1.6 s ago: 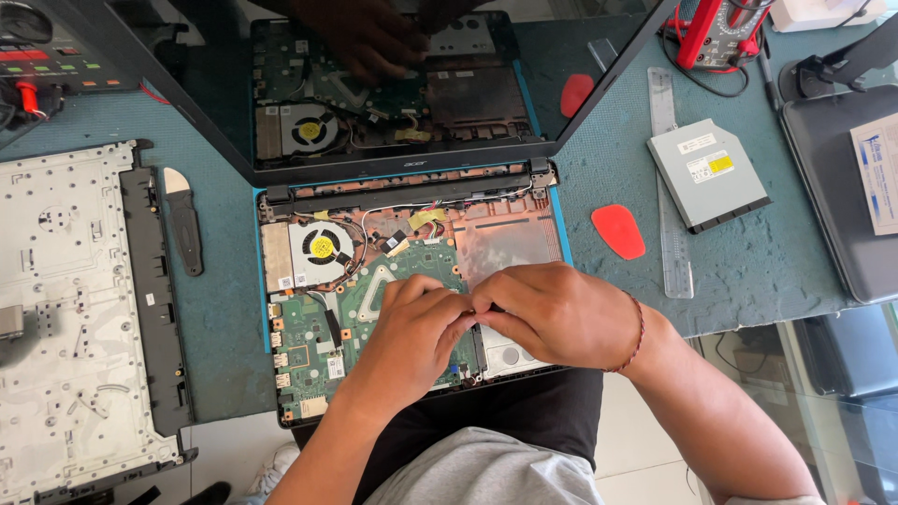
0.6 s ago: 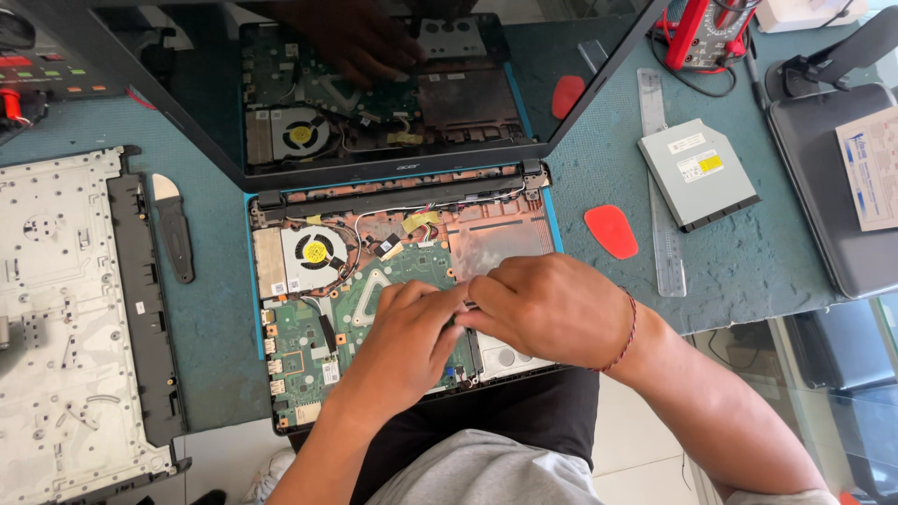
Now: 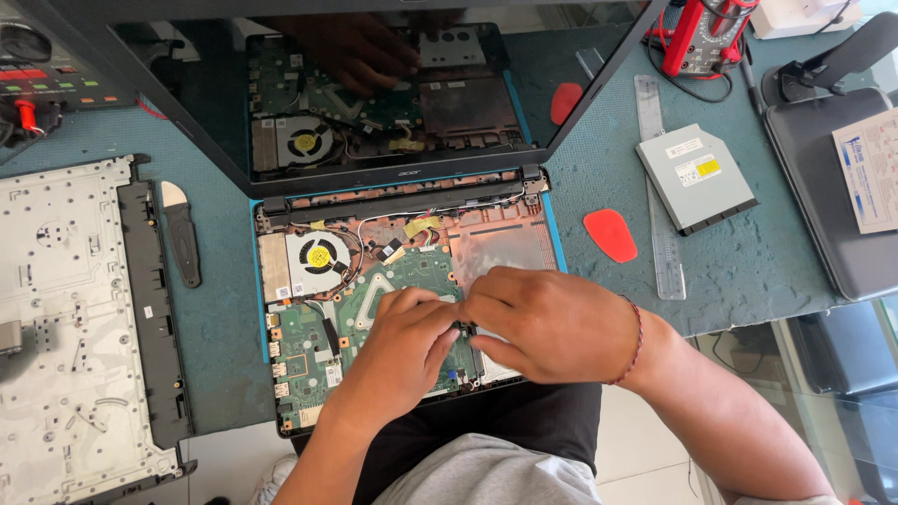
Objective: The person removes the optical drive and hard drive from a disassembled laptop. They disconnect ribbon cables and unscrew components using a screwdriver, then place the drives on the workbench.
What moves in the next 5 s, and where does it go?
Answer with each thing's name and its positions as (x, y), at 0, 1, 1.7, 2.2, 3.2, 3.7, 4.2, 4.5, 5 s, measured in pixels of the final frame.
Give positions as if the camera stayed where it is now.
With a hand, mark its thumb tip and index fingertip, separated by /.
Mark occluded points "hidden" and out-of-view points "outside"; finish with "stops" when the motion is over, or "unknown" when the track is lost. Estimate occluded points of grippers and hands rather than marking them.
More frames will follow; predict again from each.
right hand: (476, 345)/(459, 317) (469, 321)/(492, 311) (472, 323)/(467, 312) (474, 313)/(469, 312) (470, 315)/(468, 317) (496, 321)/(456, 319) (467, 318)/(482, 304) (473, 316)/(479, 303) (470, 315)/(477, 311)

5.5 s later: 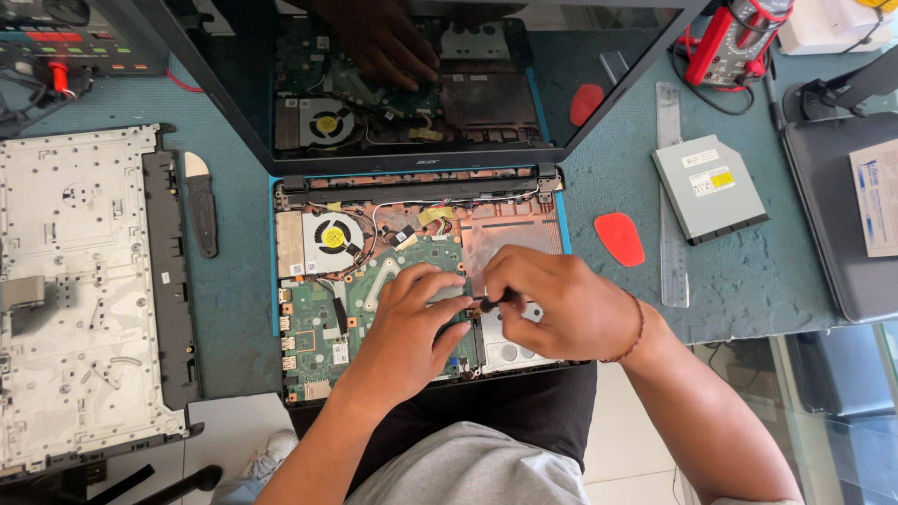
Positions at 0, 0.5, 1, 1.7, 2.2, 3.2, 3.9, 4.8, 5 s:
black and red screwdriver: (490, 303) (492, 297) (485, 308) (481, 310) (484, 307) (535, 304) (625, 243) (611, 247) (611, 247)
left hand: (466, 328)/(469, 309) (466, 326)/(470, 313) (467, 316)/(467, 314) (469, 317)/(467, 316) (467, 318)/(466, 315) (496, 317)/(502, 310) (494, 375)/(486, 305) (495, 392)/(476, 324) (490, 387)/(478, 337)
right hand: (499, 300)/(491, 298) (501, 295)/(491, 288) (492, 304)/(484, 304) (485, 316)/(485, 305) (486, 309)/(482, 305) (541, 296)/(555, 296) (623, 248)/(628, 249) (542, 364)/(551, 301) (546, 357)/(570, 307)

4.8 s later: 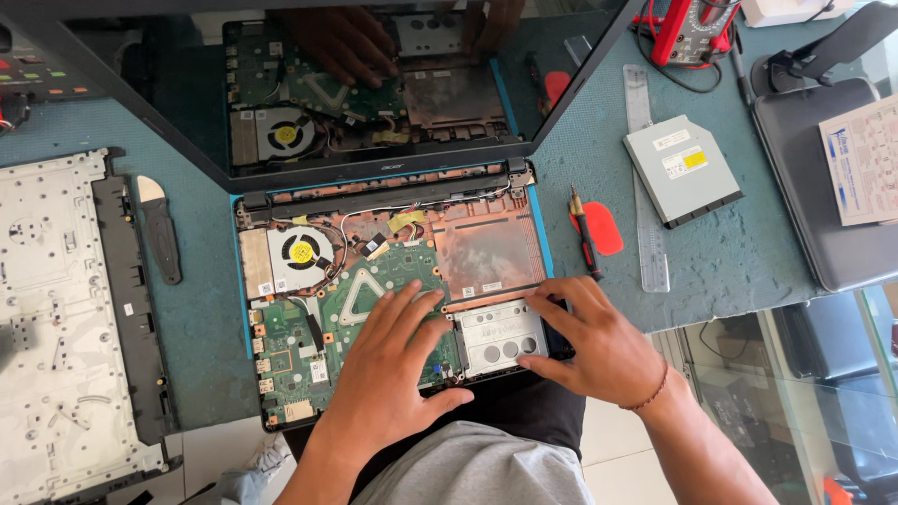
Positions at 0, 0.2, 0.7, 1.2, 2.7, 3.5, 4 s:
2.5-inch drive with black and silver sides: (501, 338) (501, 338) (496, 342) (495, 342) (483, 364) (475, 363) (479, 347)
left hand: (474, 395)/(449, 328) (468, 390)/(452, 340) (471, 390)/(450, 332) (471, 391)/(451, 332) (463, 390)/(447, 349) (462, 388)/(449, 344) (474, 380)/(456, 343)
right hand: (520, 362)/(524, 297) (524, 354)/(544, 301) (498, 325)/(534, 298) (501, 326)/(533, 300) (439, 324)/(468, 292) (442, 323)/(469, 288) (469, 299)/(500, 273)

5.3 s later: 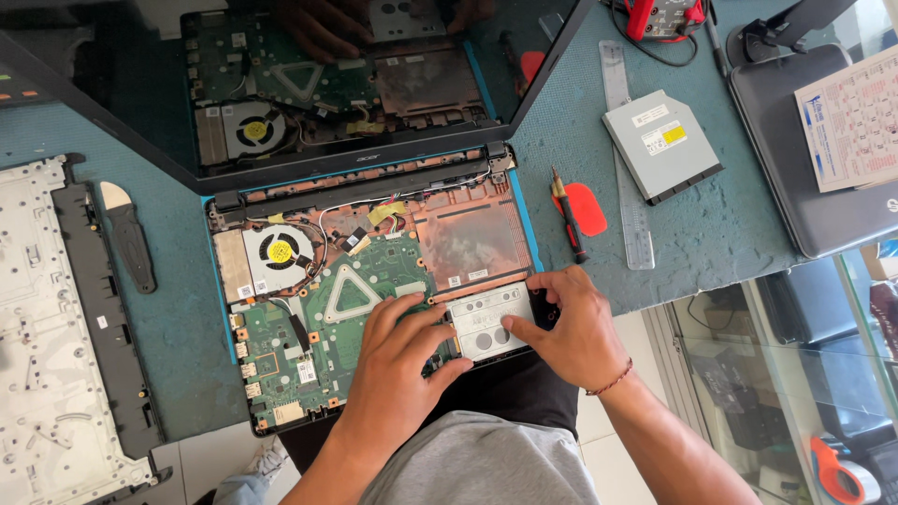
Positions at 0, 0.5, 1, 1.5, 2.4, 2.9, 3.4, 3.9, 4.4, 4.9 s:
2.5-inch drive with black and silver sides: (491, 321) (491, 323) (492, 322) (492, 322) (494, 323) (492, 321) (496, 324) (498, 322) (512, 323) (512, 317)
left hand: (470, 363)/(451, 336) (469, 366)/(449, 335) (473, 360)/(447, 345) (460, 362)/(450, 341) (460, 361)/(445, 343) (460, 363)/(442, 347) (462, 365)/(442, 355) (466, 361)/(443, 359) (505, 360)/(494, 307) (503, 345)/(485, 314)
right hand: (508, 323)/(529, 287) (496, 327)/(527, 284) (511, 312)/(530, 288) (517, 305)/(530, 286) (532, 343)/(516, 287) (538, 323)/(508, 300) (540, 334)/(502, 289) (546, 341)/(508, 285) (550, 340)/(527, 289) (519, 356)/(502, 294)

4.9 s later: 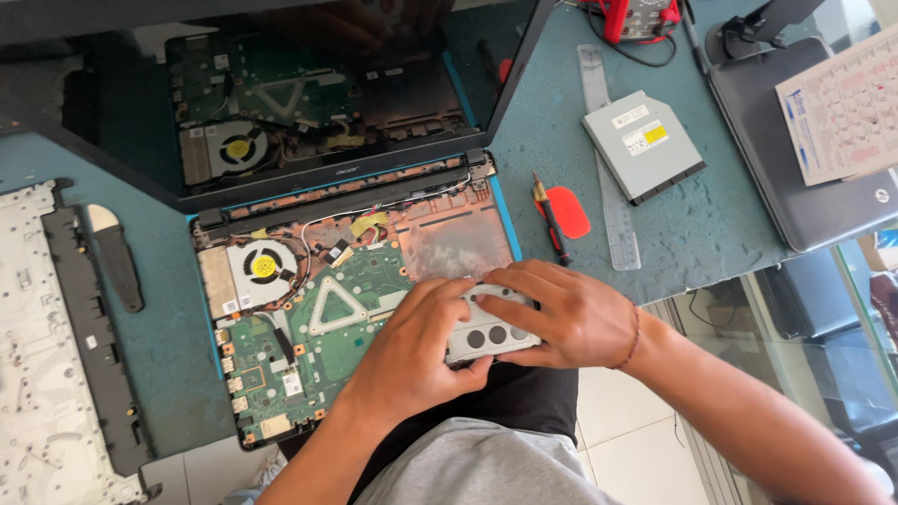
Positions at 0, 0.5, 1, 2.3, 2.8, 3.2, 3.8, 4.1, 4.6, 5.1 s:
2.5-inch drive with black and silver sides: (491, 324) (604, 198) (618, 135) (564, 135) (552, 132) (552, 140) stops
left hand: (485, 352)/(464, 321) (482, 313)/(466, 261) (478, 316)/(468, 285) (450, 361)/(440, 335) (460, 356)/(449, 337) (389, 361)/(380, 346) (255, 371)/(244, 359) (247, 382)/(245, 354) (225, 406)/(248, 358) (153, 483)/(231, 358)
right hand: (498, 362)/(480, 301) (592, 224)/(604, 188) (634, 139)/(633, 132) (545, 160)/(592, 139) (532, 152)/(580, 130) (536, 207)/(544, 195) (505, 301)/(507, 304) (513, 293)/(512, 295) (478, 315)/(479, 317) (493, 325)/(495, 315)

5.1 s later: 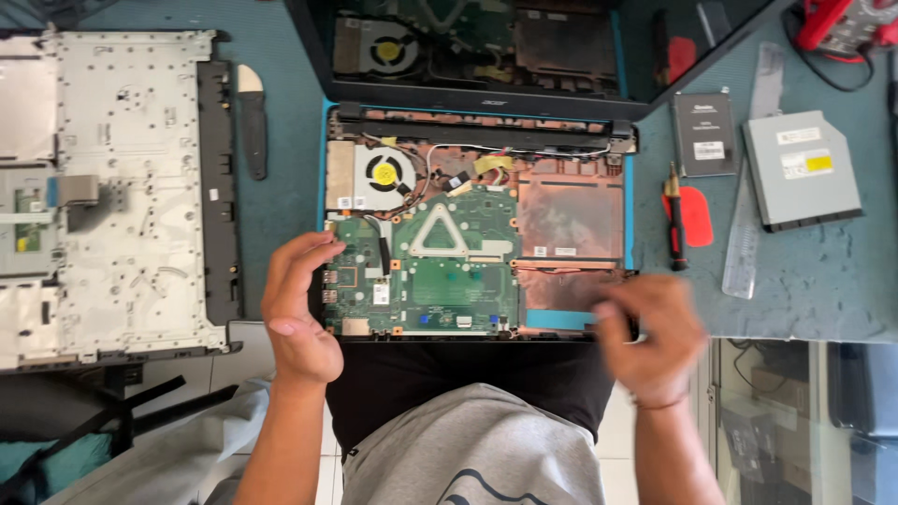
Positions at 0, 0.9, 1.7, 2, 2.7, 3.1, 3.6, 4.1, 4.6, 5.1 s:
left hand: (275, 332)/(346, 246) (296, 326)/(347, 248) (507, 328)/(506, 327) (501, 330)/(504, 327) (507, 335)/(509, 325) (507, 333)/(509, 325) (507, 336)/(508, 325) (504, 331)/(504, 326) (507, 332)/(507, 327) (498, 322)/(500, 318)
right hand: (598, 300)/(603, 290) (662, 246)/(673, 242) (517, 323)/(516, 320) (516, 321)/(515, 321) (515, 320)/(514, 320) (514, 318)/(513, 320) (514, 321)/(513, 323) (515, 320)/(513, 326) (516, 321)/(515, 320) (508, 332)/(514, 330)

